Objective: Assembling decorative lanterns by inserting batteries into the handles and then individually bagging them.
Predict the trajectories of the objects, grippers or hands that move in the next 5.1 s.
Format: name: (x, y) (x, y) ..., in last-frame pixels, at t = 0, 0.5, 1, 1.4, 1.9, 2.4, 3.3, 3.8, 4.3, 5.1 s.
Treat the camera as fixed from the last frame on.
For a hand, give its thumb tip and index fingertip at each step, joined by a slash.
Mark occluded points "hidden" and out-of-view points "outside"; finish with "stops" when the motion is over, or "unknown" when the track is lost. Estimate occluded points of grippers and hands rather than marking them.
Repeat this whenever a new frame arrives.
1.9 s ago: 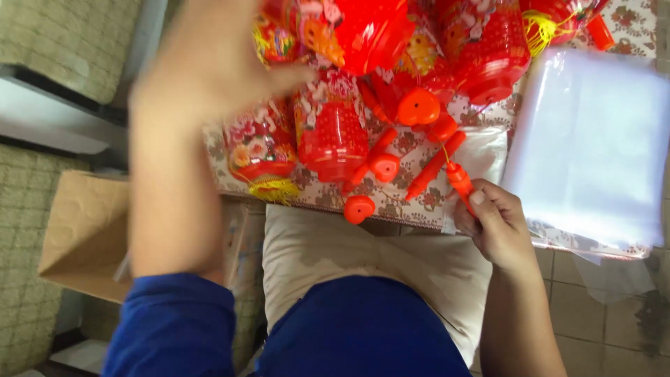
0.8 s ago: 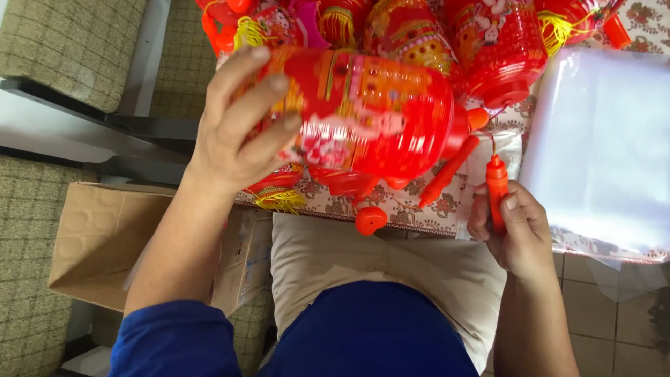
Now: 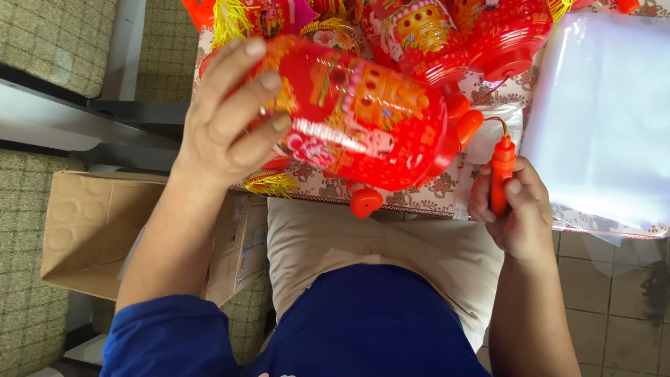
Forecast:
red decorated plastic lantern: (351, 113) (346, 91) (333, 23) (355, 18) stops
red tubular lantern handle: (502, 178) (499, 186) (488, 173) (485, 175) (476, 183) (462, 172) (466, 172) (469, 168) (469, 166) (459, 162)
small red wired handle cap: (506, 147) (498, 164) (483, 144) (474, 143) (463, 150) (445, 148) (443, 143) (439, 138) (435, 136) (434, 132)
left hand: (299, 109)/(278, 117) (288, 107)/(278, 89) (297, 52)/outside (336, 83)/(313, 29) (458, 169)/(456, 133) (450, 158)/(472, 143) (440, 151)/(456, 142) (434, 145)/(452, 133) (433, 141)/(450, 128) (432, 140)/(449, 126)
right hand: (514, 184)/(487, 176) (511, 185)/(481, 191) (505, 173)/(470, 175) (494, 177)/(467, 165) (490, 187)/(459, 169) (473, 188)/(453, 169) (463, 177)/(460, 173) (470, 174)/(475, 165) (477, 173)/(473, 169) (492, 160)/(459, 175)

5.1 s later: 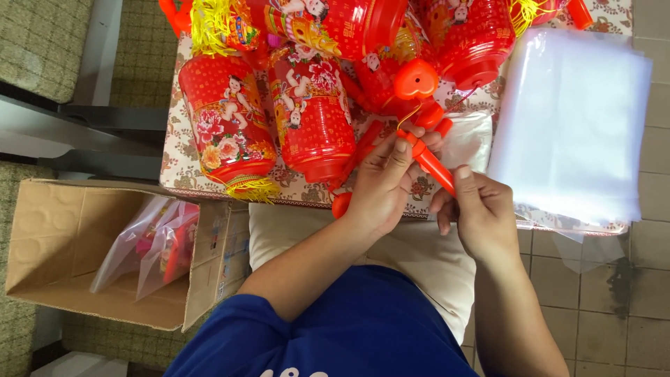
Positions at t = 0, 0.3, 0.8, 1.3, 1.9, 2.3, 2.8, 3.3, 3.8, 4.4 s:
red tubular lantern handle: (432, 165) (432, 161) (429, 162) (445, 166) (470, 160) (484, 155) (491, 169) (500, 153) (519, 126) (503, 117)
small red wired handle cap: (408, 137) (408, 135) (407, 137) (408, 136) (391, 148) (394, 148) stops
blue and white battery: hidden hidden hidden hidden hidden hidden hidden (430, 191) (425, 194) (417, 191)
blue and white battery: hidden hidden hidden hidden (450, 133) (463, 123) (443, 155) (443, 181) (433, 176) (423, 169)
left hand: (407, 144)/(422, 131) (407, 142)/(423, 129) (407, 143)/(422, 129) (417, 140)/(419, 124) (416, 148)/(395, 107) (423, 169)/(405, 127) (397, 144)/(444, 140) (419, 160)/(453, 159) (418, 170)/(435, 157) (408, 161)/(428, 158)
right hand: (462, 163)/(433, 177) (456, 167)/(441, 178) (451, 171)/(439, 173) (432, 178)/(452, 163) (459, 169)/(474, 158) (478, 165)/(487, 151) (488, 180)/(510, 147) (496, 160)/(512, 149) (522, 123)/(529, 107) (512, 114)/(525, 79)

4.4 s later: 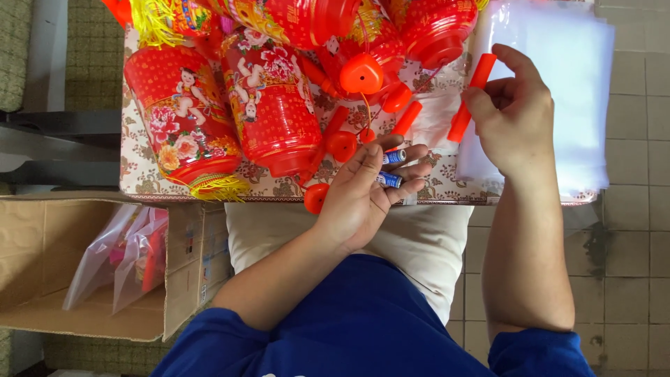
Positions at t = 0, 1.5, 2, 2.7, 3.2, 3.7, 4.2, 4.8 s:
red tubular lantern handle: (471, 97) (590, 93) (602, 88) (587, 88) (598, 88) (590, 115) (521, 127) (425, 129)
white tissue: (438, 113) (516, 102) (542, 88) (525, 78) (534, 77) (516, 102) (427, 119) (401, 124)
blue and white battery: (394, 157) hidden hidden hidden (435, 125) hidden hidden hidden
left hand: (377, 149)/(398, 145) (414, 157)/(433, 145) (441, 146)/(448, 142) (460, 176)/(460, 143) (463, 181)/(454, 143) (450, 131)/(435, 75) (397, 124)/(407, 142) (360, 138)/(404, 117)
right hand: (478, 93)/(490, 56) (543, 96)/(552, 50) (561, 81)/(581, 33) (552, 82)/(578, 24) (560, 81)/(591, 21) (532, 114)/(585, 46) (547, 84)/(504, 83) (437, 149)/(442, 135)

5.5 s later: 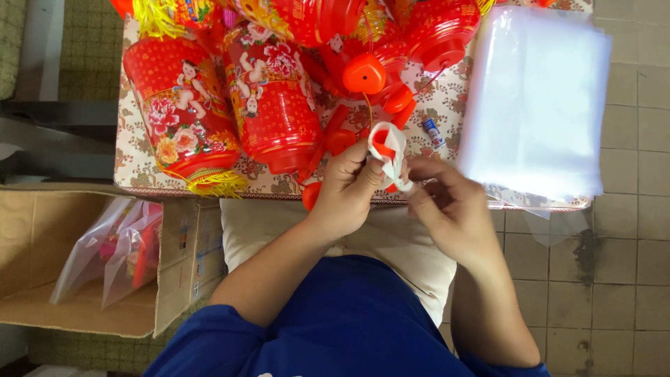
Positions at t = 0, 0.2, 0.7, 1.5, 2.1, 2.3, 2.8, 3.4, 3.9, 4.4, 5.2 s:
red tubular lantern handle: (386, 155) (386, 153) (400, 143) (439, 148) (464, 151) (462, 154) (492, 156) (462, 180) (446, 167) (468, 104) (434, 87)
white tissue: (392, 155) (392, 136) (401, 129) (404, 136) (446, 171) (435, 170) (406, 140) (428, 166) (412, 157) (352, 129) (453, 113)
left hand: (391, 152)/(408, 149) (376, 149)/(387, 129) (387, 152)/(403, 152) (393, 148)/(401, 141) (417, 185)/(427, 168) (422, 182)/(427, 159) (390, 153)/(402, 145) (406, 164)/(415, 156) (399, 162)/(400, 151) (331, 148)/(333, 129) (432, 127)/(446, 104)
right hand: (409, 186)/(408, 166) (427, 182)/(430, 159) (394, 184)/(418, 161) (451, 148)/(460, 123) (489, 136)/(475, 155) (476, 151)/(468, 150) (499, 157)/(487, 137) (430, 176)/(435, 160) (421, 172)/(437, 152) (474, 108)/(470, 92) (467, 120)/(465, 104)

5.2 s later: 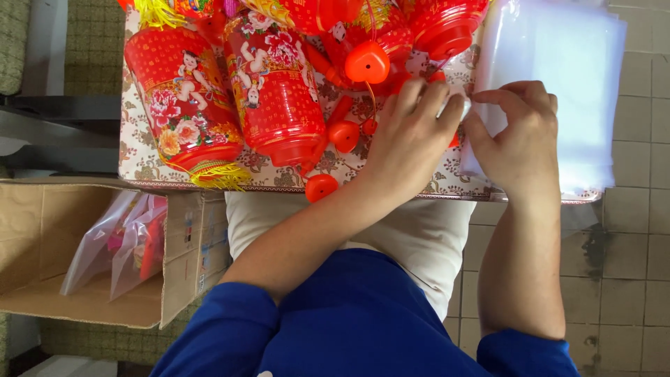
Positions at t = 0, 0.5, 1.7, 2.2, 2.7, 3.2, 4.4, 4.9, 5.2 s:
red tubular lantern handle: (440, 80) (448, 92) (446, 144) (445, 147) (439, 147) (442, 153) stops
small red wired handle cap: (370, 126) hidden (408, 116) (405, 118) (403, 120) (397, 120) stops
white tissue: (459, 107) (405, 120) (419, 117) stops
left hand: (437, 121)/(452, 97) (382, 139)/(384, 121) (414, 125)/(410, 90) (415, 127)/(407, 101) (411, 128)/(407, 103) (403, 126)/(394, 95) (402, 124)/(392, 95) stops
right hand: (473, 114)/(472, 97) (449, 113)/(455, 106) (440, 159)/(452, 144) (438, 156)/(454, 143) (453, 163)/(441, 147) (436, 164)/(448, 141) (429, 159)/(442, 147) (425, 161)/(448, 137) (423, 160)/(437, 144)

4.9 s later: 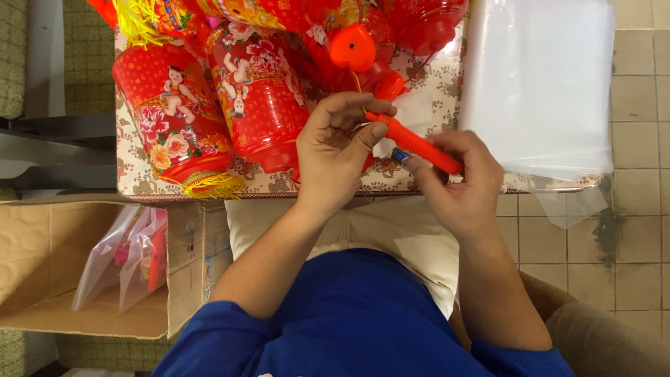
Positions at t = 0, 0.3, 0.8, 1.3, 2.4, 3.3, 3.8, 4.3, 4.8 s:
red decorated plastic lantern: (272, 12) (272, 12) (272, 12) (272, 12) (272, 12) (272, 12) (265, 6) outside outside
red tubular lantern handle: (424, 149) (421, 151) (424, 148) (420, 152) (400, 146) (412, 137) (406, 141) (409, 132) (412, 131)
small red wired handle cap: (378, 119) (377, 120) (378, 119) (382, 124) (363, 111) (378, 116) (379, 122) (376, 122) hidden
left hand: (383, 123)/(370, 95) (383, 125)/(368, 93) (394, 126)/(353, 94) (391, 132)/(350, 120) (380, 125)/(373, 104) (181, 29)/outside unknown
right hand: (412, 158)/(433, 133) (409, 157)/(422, 141) (416, 154)/(429, 136) (424, 160)/(412, 165) (443, 138)/(434, 130) (409, 146)/(415, 128) (403, 148)/(408, 129) (407, 140)/(412, 122) (409, 139)/(418, 106)

